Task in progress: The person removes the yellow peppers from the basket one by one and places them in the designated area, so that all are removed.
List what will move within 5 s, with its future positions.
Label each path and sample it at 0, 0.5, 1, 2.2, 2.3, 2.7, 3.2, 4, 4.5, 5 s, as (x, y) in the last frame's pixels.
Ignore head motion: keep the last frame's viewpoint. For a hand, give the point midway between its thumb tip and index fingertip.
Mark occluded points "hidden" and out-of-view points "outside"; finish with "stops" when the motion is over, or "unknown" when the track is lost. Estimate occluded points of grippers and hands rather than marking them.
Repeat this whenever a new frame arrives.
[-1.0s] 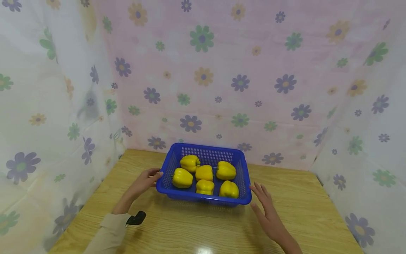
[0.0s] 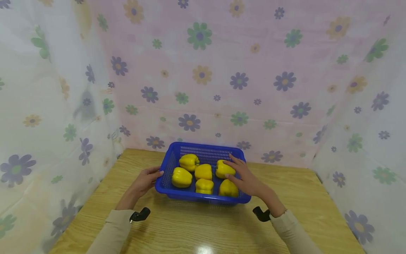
right hand: (228, 169) (222, 164) (223, 167) (221, 171) (221, 171) (221, 171) (222, 170) (224, 167) (225, 162) (226, 160)

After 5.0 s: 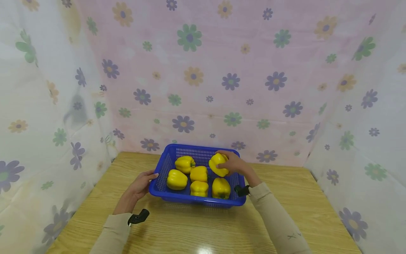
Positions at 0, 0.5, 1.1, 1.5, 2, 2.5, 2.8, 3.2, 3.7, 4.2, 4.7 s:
yellow bell pepper: (219, 164) (219, 165) (230, 176) (241, 182) (254, 187) (262, 192) (261, 194) (257, 193) (255, 183) (252, 175) (250, 175)
right hand: (220, 160) (223, 159) (236, 169) (249, 176) (262, 181) (271, 185) (269, 187) (264, 186) (262, 176) (258, 168) (256, 167)

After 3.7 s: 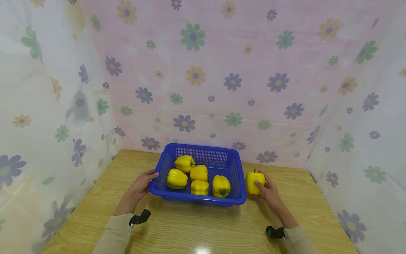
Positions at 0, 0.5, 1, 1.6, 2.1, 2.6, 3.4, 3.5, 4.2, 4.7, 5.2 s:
yellow bell pepper: (255, 183) (252, 175) stops
right hand: (262, 176) (258, 168) (256, 168) (254, 168) (255, 168) (255, 168) (258, 165) (258, 164) (228, 166) (218, 178) (219, 182)

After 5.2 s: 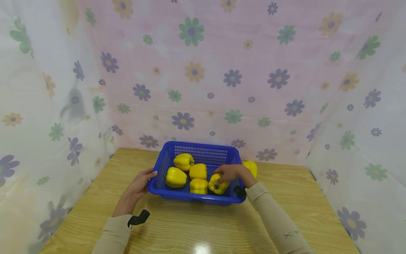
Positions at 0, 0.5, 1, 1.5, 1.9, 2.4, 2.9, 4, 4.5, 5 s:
yellow bell pepper: (219, 184) (219, 189) (219, 189) (219, 190) (218, 189) (219, 185) (219, 184) (219, 176) stops
right hand: (219, 180) (222, 181) (218, 189) (217, 190) (215, 190) (216, 185) (217, 184) (217, 173) (221, 169) (225, 172)

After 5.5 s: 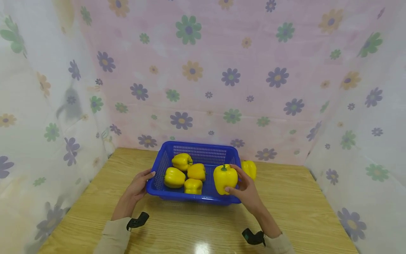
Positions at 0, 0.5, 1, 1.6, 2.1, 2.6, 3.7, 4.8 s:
yellow bell pepper: (225, 179) (230, 186) (242, 195) (261, 195) (264, 197) (269, 191) (268, 178) (264, 172)
right hand: (231, 177) (236, 184) (248, 191) (268, 191) (272, 193) (275, 187) (274, 174) (271, 167)

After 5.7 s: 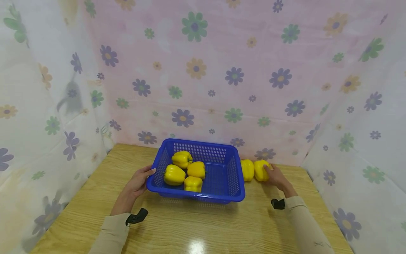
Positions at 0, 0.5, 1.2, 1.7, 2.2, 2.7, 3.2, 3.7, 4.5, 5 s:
yellow bell pepper: (197, 170) (197, 170) (197, 170) (197, 170) (197, 170) (197, 170) (197, 170) (197, 170) (202, 169) (209, 169)
right hand: (272, 164) (267, 153) (240, 151) (224, 155) (217, 154) (211, 162) (207, 169) (203, 169) (206, 168) (211, 165)

